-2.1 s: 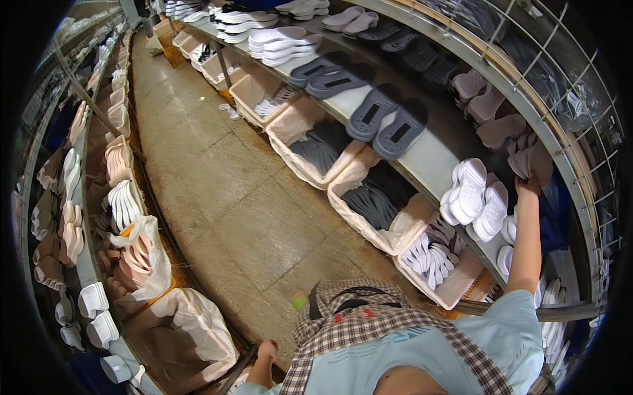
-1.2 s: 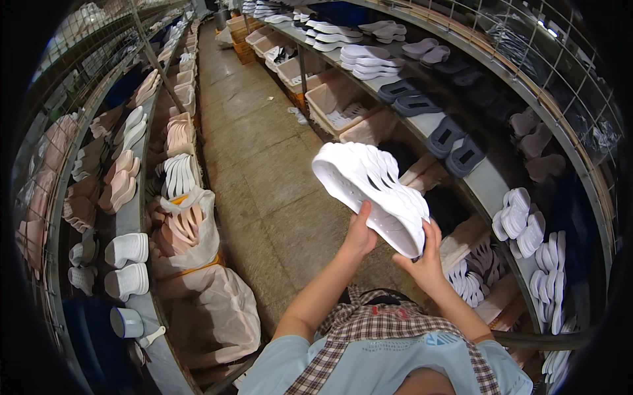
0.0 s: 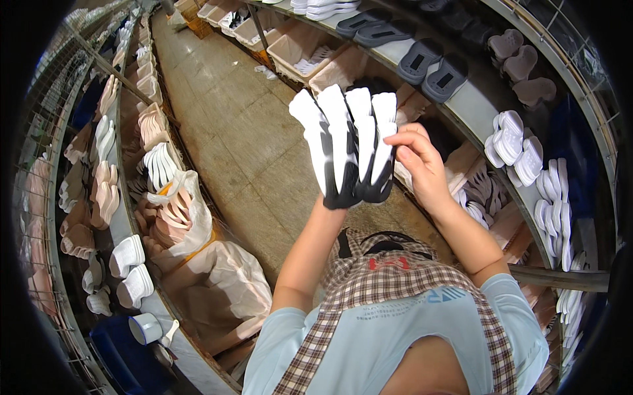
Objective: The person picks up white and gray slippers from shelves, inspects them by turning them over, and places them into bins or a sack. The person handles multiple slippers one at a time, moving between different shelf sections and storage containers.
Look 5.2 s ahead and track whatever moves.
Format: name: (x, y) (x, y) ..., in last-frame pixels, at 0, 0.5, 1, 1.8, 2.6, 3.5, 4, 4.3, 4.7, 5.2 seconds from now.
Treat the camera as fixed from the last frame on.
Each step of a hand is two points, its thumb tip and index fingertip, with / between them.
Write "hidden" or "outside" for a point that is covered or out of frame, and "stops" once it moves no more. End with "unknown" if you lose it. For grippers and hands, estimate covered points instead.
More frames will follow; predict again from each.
stack of white soles with black treads: (346, 146) (336, 145) (346, 154) (385, 164) (376, 175) (347, 183) (366, 178) (349, 186) (366, 178) (372, 178)
left hand: (352, 137)/(367, 120) (329, 128)/(348, 112) (334, 130)/(355, 118) (356, 152)/(376, 142) (334, 169)/(352, 163) (308, 178)/(325, 167) (300, 183)/(331, 157) (315, 176)/(326, 164) (299, 170)/(328, 155) (294, 172)/(328, 150)
right hand: (398, 150)/(389, 133) (382, 173)/(390, 138) (389, 183)/(394, 147) (400, 181)/(414, 131) (439, 163)/(414, 159) (416, 178)/(389, 159) (420, 181)/(390, 172) (412, 185)/(386, 167) (406, 174)/(380, 172) (414, 177)/(386, 170)

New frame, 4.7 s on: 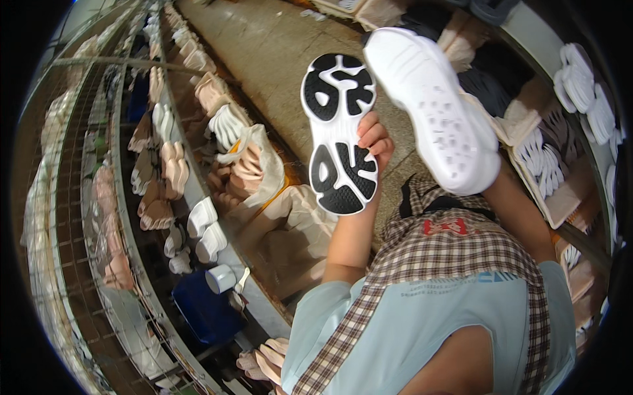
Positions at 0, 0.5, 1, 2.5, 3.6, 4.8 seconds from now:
stack of white soles with black treads: (415, 118) (423, 117) (438, 146) (545, 256) (552, 166) (565, 198)
left hand: (338, 118)/(366, 98) (330, 121)/(365, 92) (436, 118)/(440, 107) (550, 277)/(575, 265) (539, 146)/(548, 138) (541, 217)/(545, 215)
right hand: (463, 112)/(435, 110) (475, 116)/(442, 106) (463, 153)/(462, 127) (554, 261)/(551, 248) (478, 243)/(475, 241) (496, 276)/(488, 276)

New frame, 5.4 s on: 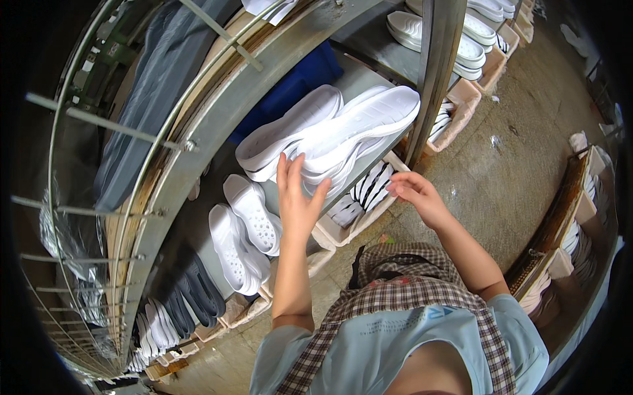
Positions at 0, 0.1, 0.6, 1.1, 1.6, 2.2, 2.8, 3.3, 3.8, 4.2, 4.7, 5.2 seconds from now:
stack of white perforated soles: (356, 133) (358, 132) (386, 171) (411, 177) (420, 202) (430, 186) (423, 192) (423, 194) (400, 171) (353, 134) (350, 140) (352, 132)
white perforated sole: hidden hidden hidden hidden (361, 118) (361, 118) (256, 119) (362, 141) (352, 139) hidden hidden hidden
stack of white perforated soles: (287, 130) (287, 130) (287, 130) (287, 130) (287, 130) (287, 130) (287, 130) (287, 130) (287, 130) (287, 130) (294, 130) (301, 120)
left hand: (326, 182)/(302, 160) (325, 176)/(306, 158) (346, 244)/(327, 225) (325, 191)/(310, 177) (342, 243)/(334, 236) (348, 215)/(313, 187) (258, 233)/(243, 229) (322, 203)/(313, 196) (316, 205)/(299, 187) (268, 186)/(233, 174) (270, 174)/(242, 157) (232, 169)/(207, 158)
right hand: (400, 189)/(393, 181) (393, 179)/(385, 173) (387, 179)/(370, 179) (407, 190)/(393, 184) (413, 217)/(393, 204) (438, 192)/(417, 190) (431, 196)/(411, 194) (430, 200)/(412, 199) (404, 173)/(385, 174) (362, 136)/(353, 148) (367, 132)/(358, 164) (362, 171)/(360, 176)

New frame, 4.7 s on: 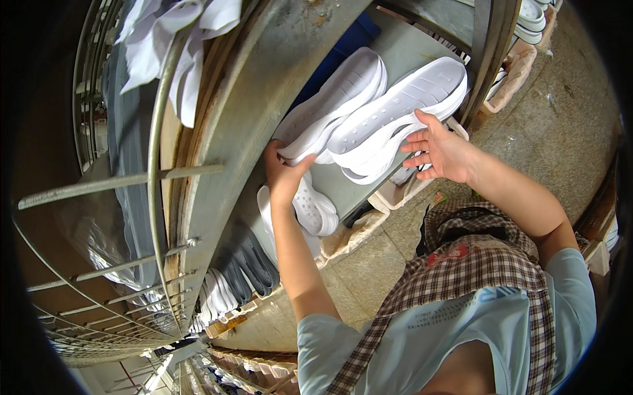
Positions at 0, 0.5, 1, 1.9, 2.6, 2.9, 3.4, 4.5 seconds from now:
stack of white perforated soles: (396, 117) (396, 117) (396, 117) (399, 134) (399, 135) (398, 134) (400, 136) (403, 137)
stack of white perforated soles: (331, 107) (334, 103) (339, 102) (346, 115) (347, 109) (342, 109) (342, 106) (349, 109)
left hand: (311, 156)/(280, 140) (266, 166)/(241, 153) (278, 157)/(240, 145) (312, 155)/(287, 143) (322, 161)/(292, 139) (301, 163)/(256, 146) (336, 161)/(293, 137) (331, 169)/(292, 144)
right hand: (415, 110)/(407, 143) (408, 165)/(406, 168) (408, 139)/(395, 125) (416, 146)/(400, 140) stops

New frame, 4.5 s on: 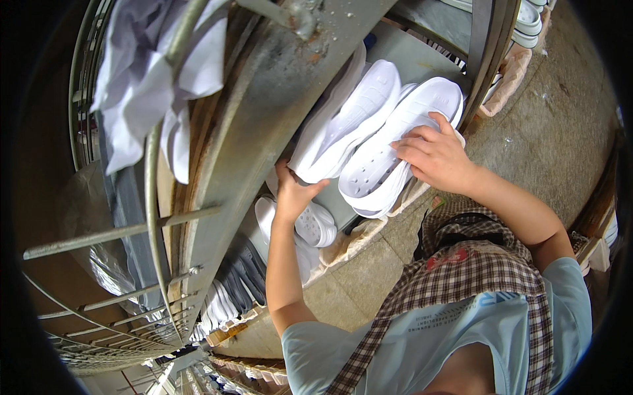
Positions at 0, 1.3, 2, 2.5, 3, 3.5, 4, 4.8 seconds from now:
stack of white perforated soles: (399, 148) (419, 146) (372, 127) (346, 93) stops
stack of white perforated soles: (344, 120) (357, 125) (278, 176) (341, 187) (380, 141) (371, 135) (392, 115) (392, 115)
left hand: (327, 181)/(288, 156) (345, 121)/(340, 113) (243, 176)/(241, 142) (316, 181)/(319, 153) (316, 135)/(314, 128) (275, 148)/(288, 132) (309, 153)/(311, 141) (371, 241)/(350, 239)
right hand: (414, 160)/(400, 152) (409, 159)/(416, 163) (370, 128)/(371, 130) (382, 184)/(373, 172) (393, 149)/(384, 160) (405, 130)/(405, 148) (433, 111)/(429, 128) (429, 122)/(421, 117)

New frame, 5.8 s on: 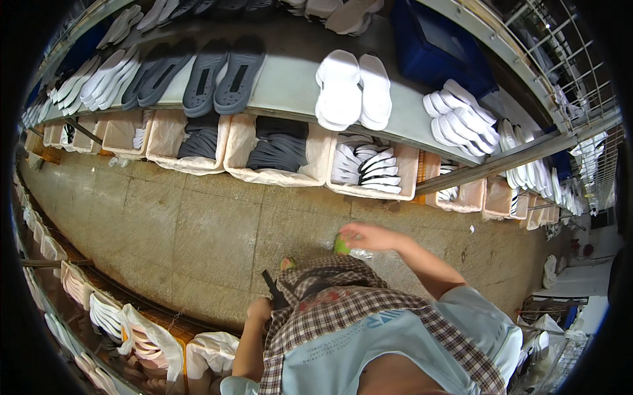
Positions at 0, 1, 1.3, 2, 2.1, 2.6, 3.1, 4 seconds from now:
stack of white soles with black treads: hidden (334, 13) (339, 11) (267, 74) (236, 100) (106, 142) (123, 184) (98, 177)
left hand: (271, 303)/(270, 304) (244, 268)/(237, 265) (246, 287)/(241, 287) (166, 212)/(164, 198) (163, 200)/(161, 180) (96, 173)/(119, 146) (105, 184)/(130, 163) (91, 192)/(108, 166)
right hand: (347, 244)/(342, 232) (331, 11)/(326, 19) (337, 13)/(336, 16) (267, 132)/(279, 127) (238, 172)/(263, 151) (139, 209)/(152, 157) (128, 158)/(132, 160) (112, 190)/(125, 164)

